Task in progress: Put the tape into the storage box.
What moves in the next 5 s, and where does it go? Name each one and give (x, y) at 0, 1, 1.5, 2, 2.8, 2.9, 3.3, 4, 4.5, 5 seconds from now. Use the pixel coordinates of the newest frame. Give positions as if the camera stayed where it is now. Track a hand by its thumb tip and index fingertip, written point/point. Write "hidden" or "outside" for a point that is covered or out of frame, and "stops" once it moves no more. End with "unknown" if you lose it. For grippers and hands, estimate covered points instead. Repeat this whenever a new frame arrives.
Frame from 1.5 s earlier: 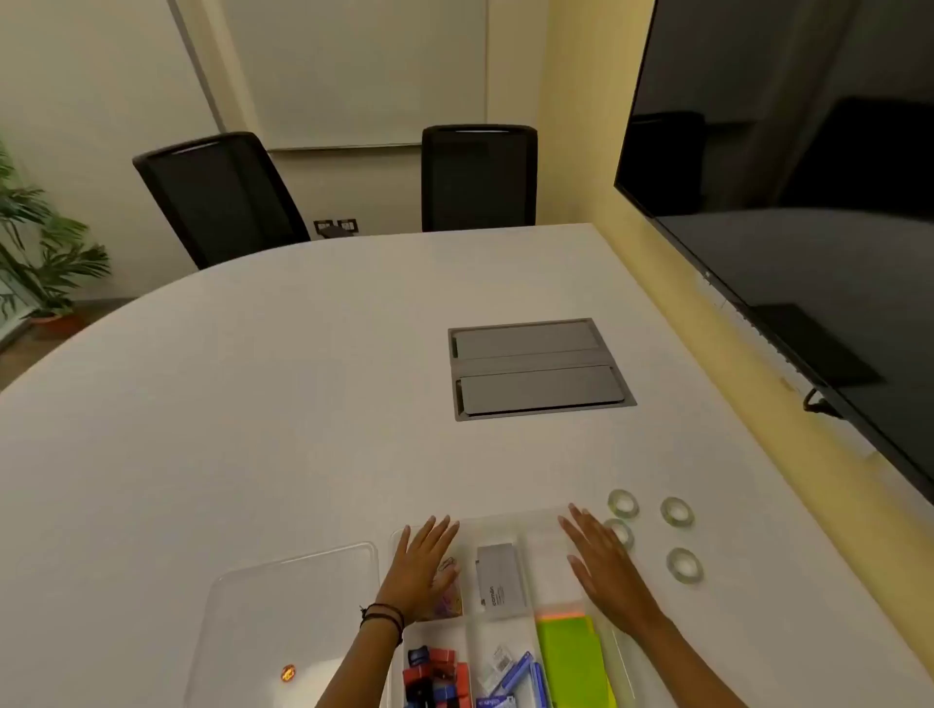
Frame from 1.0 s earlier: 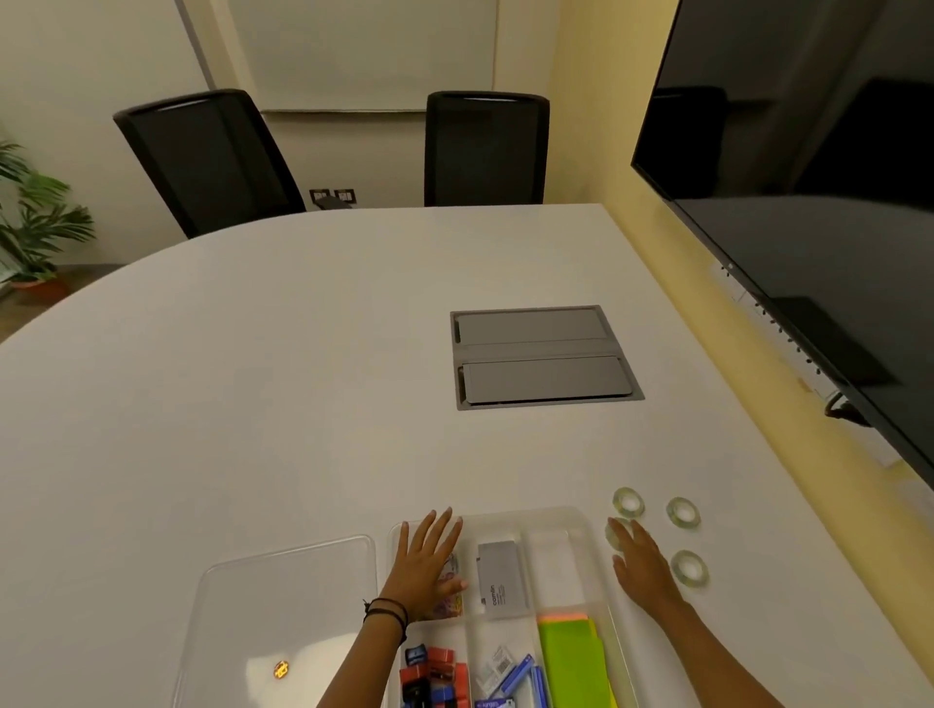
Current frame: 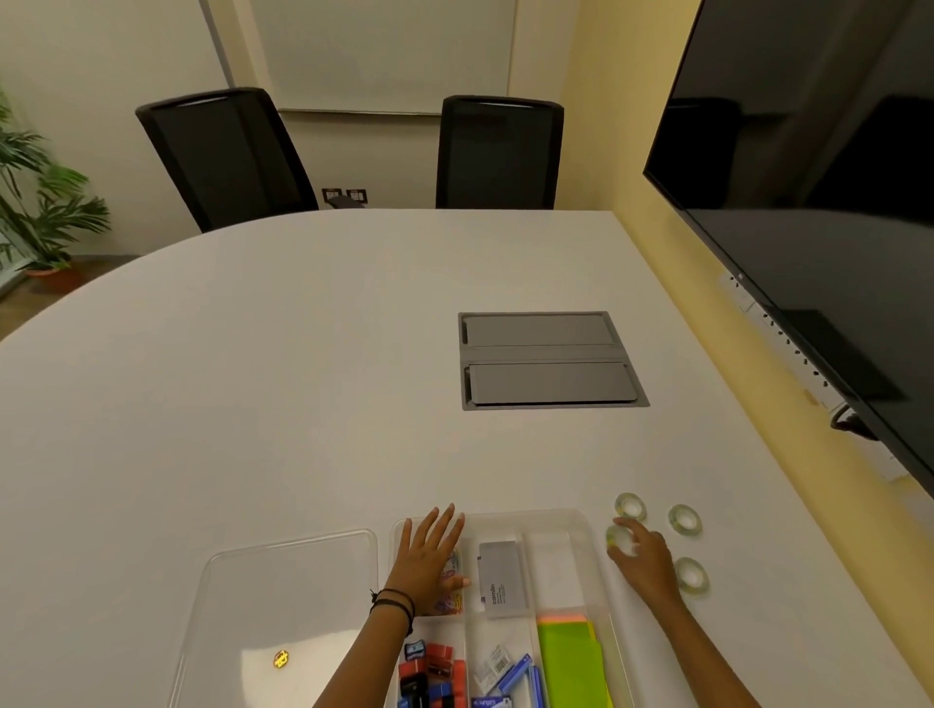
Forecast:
roll of clear tape: (620, 539) (536, 545) stops
roll of clear tape: (629, 507) (629, 507) (623, 506) (621, 517) (565, 544) (560, 551) (558, 570) stops
roll of clear tape: (690, 575) (690, 575) (690, 575) (690, 575) (690, 575) (690, 575) (690, 575) (685, 575) (643, 579) (556, 565)
left hand: (473, 585)/(459, 518) (480, 612)/(455, 535) (478, 606)/(452, 537) (476, 606)/(448, 535) (477, 606)/(455, 522) (477, 601)/(458, 509) (477, 606)/(453, 519) (471, 577)/(473, 518) (471, 578)/(472, 519) (470, 576)/(461, 509)
right hand: (610, 549)/(614, 522) (542, 536)/(539, 521) (617, 518)/(621, 476) (625, 536)/(615, 506) (555, 550)/(553, 530) (549, 556)/(549, 537) (563, 544)/(552, 536) (667, 598)/(677, 565) (629, 589)/(650, 573) (548, 580)/(547, 552)

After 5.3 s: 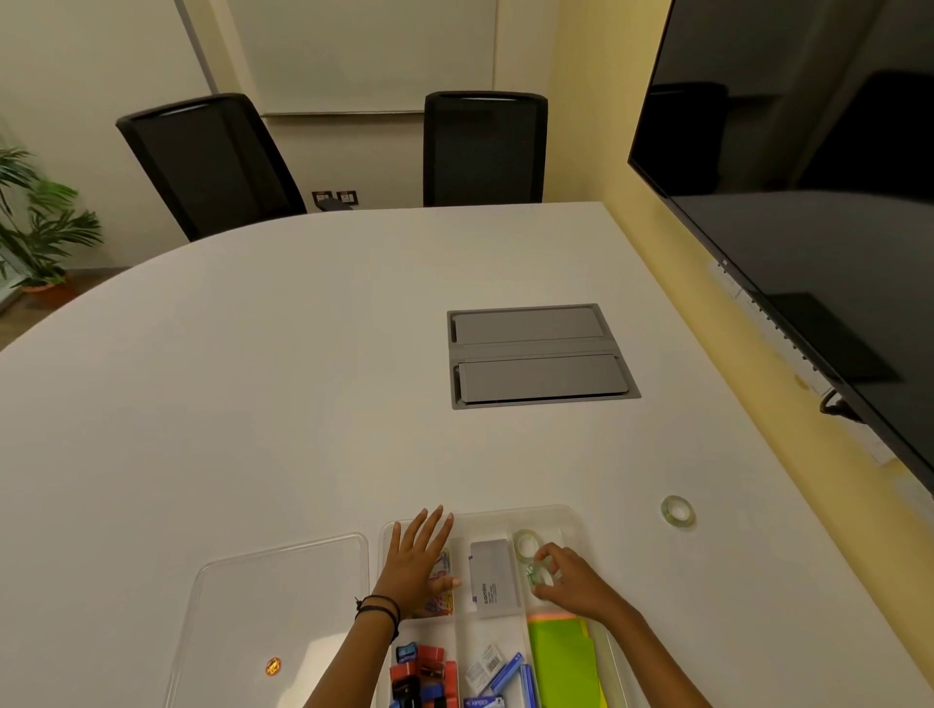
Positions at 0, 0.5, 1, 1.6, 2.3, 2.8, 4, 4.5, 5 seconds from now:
roll of clear tape: (677, 511) (677, 511) (671, 506) (649, 570) (554, 563) (547, 550) (539, 549) (537, 540) (530, 542)
left hand: (462, 576)/(460, 513) (467, 574)/(442, 513) (461, 574)/(444, 511) (462, 575)/(443, 510) (460, 574)/(447, 509) (461, 574)/(448, 510) (460, 576)/(447, 512) (464, 599)/(443, 530) (469, 609)/(443, 547)
right hand: (532, 590)/(532, 562) (585, 536)/(570, 529) (639, 515)/(672, 483) (651, 588)/(646, 560) (549, 578)/(541, 541) (549, 552)/(536, 531) (557, 553)/(543, 551) (547, 531)/(538, 529) (543, 532)/(543, 540)

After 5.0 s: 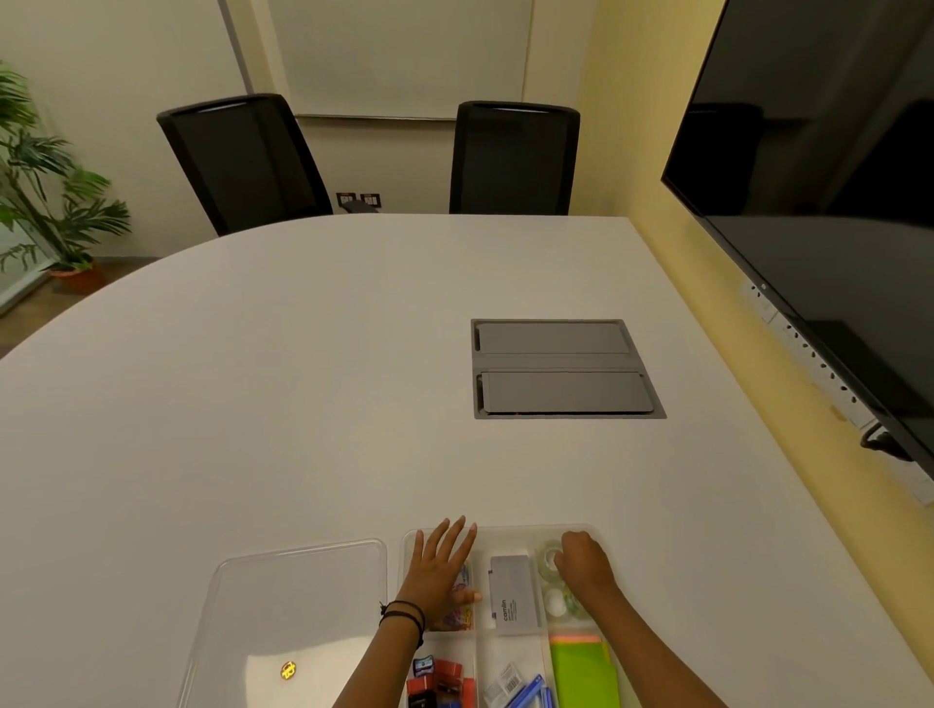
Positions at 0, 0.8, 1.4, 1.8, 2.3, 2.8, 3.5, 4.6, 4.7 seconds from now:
left hand: (490, 626)/(464, 559) (483, 594)/(470, 526) (489, 628)/(462, 572) (490, 624)/(463, 570) (489, 624)/(463, 563) (484, 592)/(470, 525) stops
right hand: (566, 551)/(568, 560) (543, 562)/(549, 554) (537, 570)/(554, 547) (551, 571)/(564, 551) (585, 578)/(581, 583) (576, 594)/(581, 598) (563, 593)/(570, 597) (573, 597)/(576, 598) (570, 593)/(574, 601)

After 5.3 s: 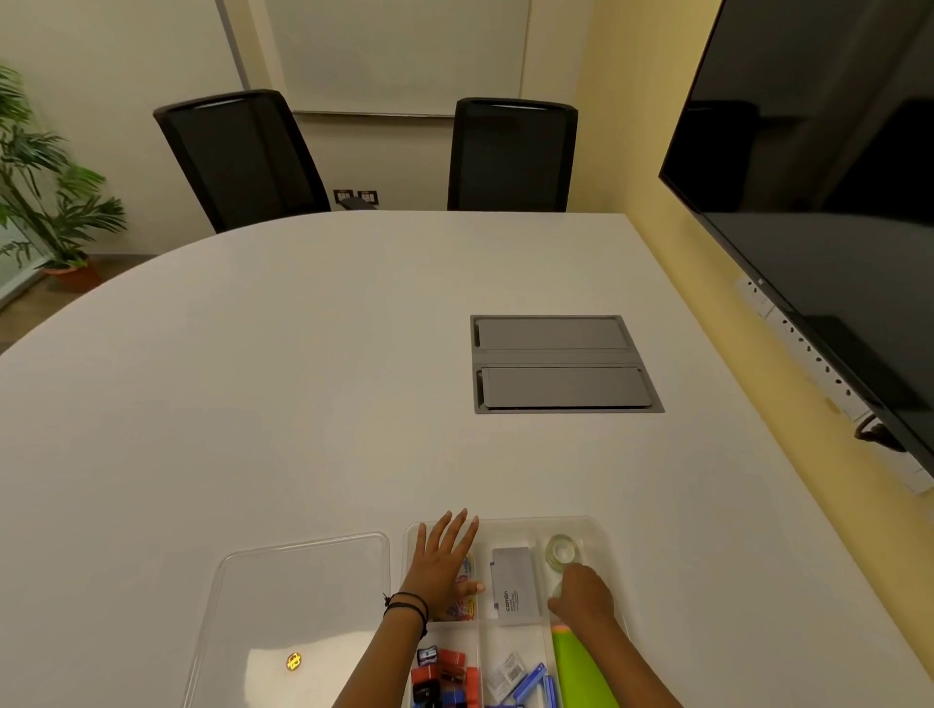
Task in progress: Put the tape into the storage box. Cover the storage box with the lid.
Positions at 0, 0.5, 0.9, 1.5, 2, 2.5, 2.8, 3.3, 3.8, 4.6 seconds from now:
clear plastic lid with orange sticker: (293, 647) (293, 647) (293, 647) (293, 647) (293, 647) (293, 647) (293, 647) (300, 654) (301, 660) (287, 592)
left hand: (484, 582)/(472, 516) (484, 581)/(472, 515) (482, 578)/(474, 514) (437, 543)/(438, 519) (311, 647)/(316, 623) outside outside outside outside (155, 665)/(136, 641)
right hand: (551, 600)/(558, 588) (547, 599)/(568, 577) (567, 593)/(574, 572) (522, 656)/(511, 611) (460, 703)/(441, 665) outside/(369, 680) outside outside outside (397, 580)/(410, 506)

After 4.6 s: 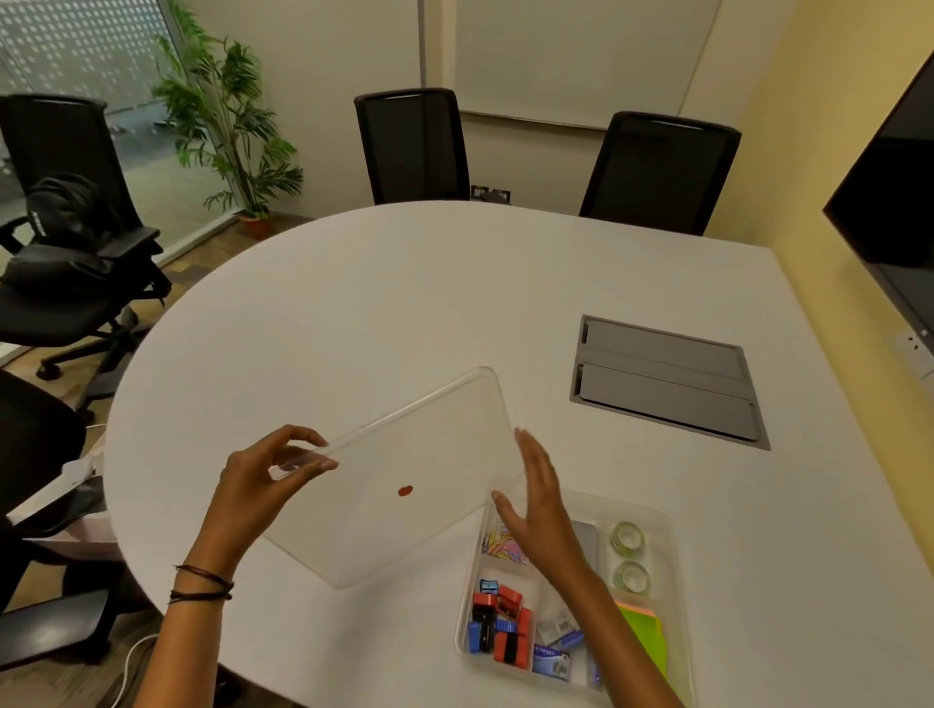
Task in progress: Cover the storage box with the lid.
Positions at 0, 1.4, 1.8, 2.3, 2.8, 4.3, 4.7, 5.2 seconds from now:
clear plastic lid with orange sticker: (397, 482) (581, 574) (577, 583) (564, 579) (564, 578) (562, 592) stops
left hand: (334, 470)/(326, 449) (495, 526)/(485, 486) (503, 544)/(484, 501) (501, 534)/(481, 501) (497, 529)/(481, 500) (489, 475)/(500, 476) (492, 473)/(493, 490) (490, 474)/(495, 490)
right hand: (492, 489)/(518, 430) (707, 601)/(710, 584) (688, 618)/(693, 605) (676, 607)/(683, 595) (676, 613)/(682, 602) (654, 505)/(646, 521) stops

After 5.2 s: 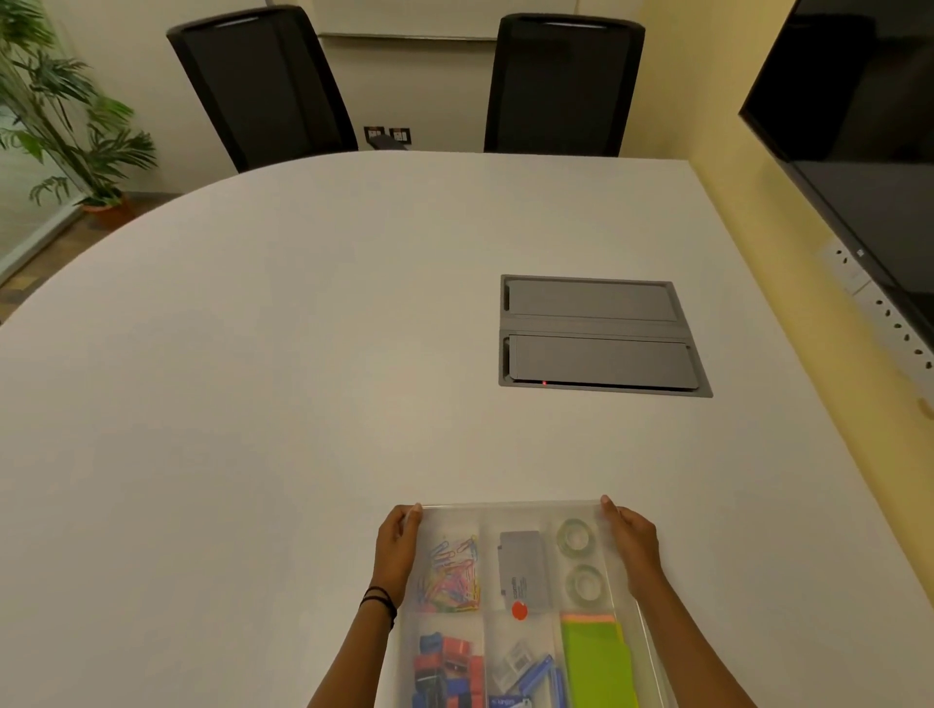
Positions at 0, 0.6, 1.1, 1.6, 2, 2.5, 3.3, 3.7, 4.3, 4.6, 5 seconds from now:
clear plastic lid with orange sticker: (520, 613) (518, 612) (516, 617) (517, 616) (517, 619) (517, 618) (517, 616) (515, 574) stops
clear compartment storage box: (524, 618) (523, 616) (522, 620) (523, 618) (522, 620) (522, 619) (521, 619) (519, 577) (517, 578) (518, 586) (521, 594)
left hand: (416, 508)/(425, 526) (417, 507)/(425, 524) (416, 506)/(425, 523) (416, 506)/(425, 522) (417, 508)/(425, 522) (417, 506)/(427, 519) (419, 503)/(417, 519) (429, 465)/(426, 476) (418, 509)/(417, 513) (409, 574)/(406, 570) (401, 649)/(387, 648)
right hand: (600, 501)/(602, 522) (601, 497)/(604, 527) (634, 509)/(613, 532) (602, 477)/(595, 510) (608, 487)/(606, 509) (611, 490)/(598, 519) (612, 515)/(607, 519) (613, 492)/(614, 494) (620, 541)/(618, 548) (630, 611)/(628, 632) (635, 668)/(650, 707)

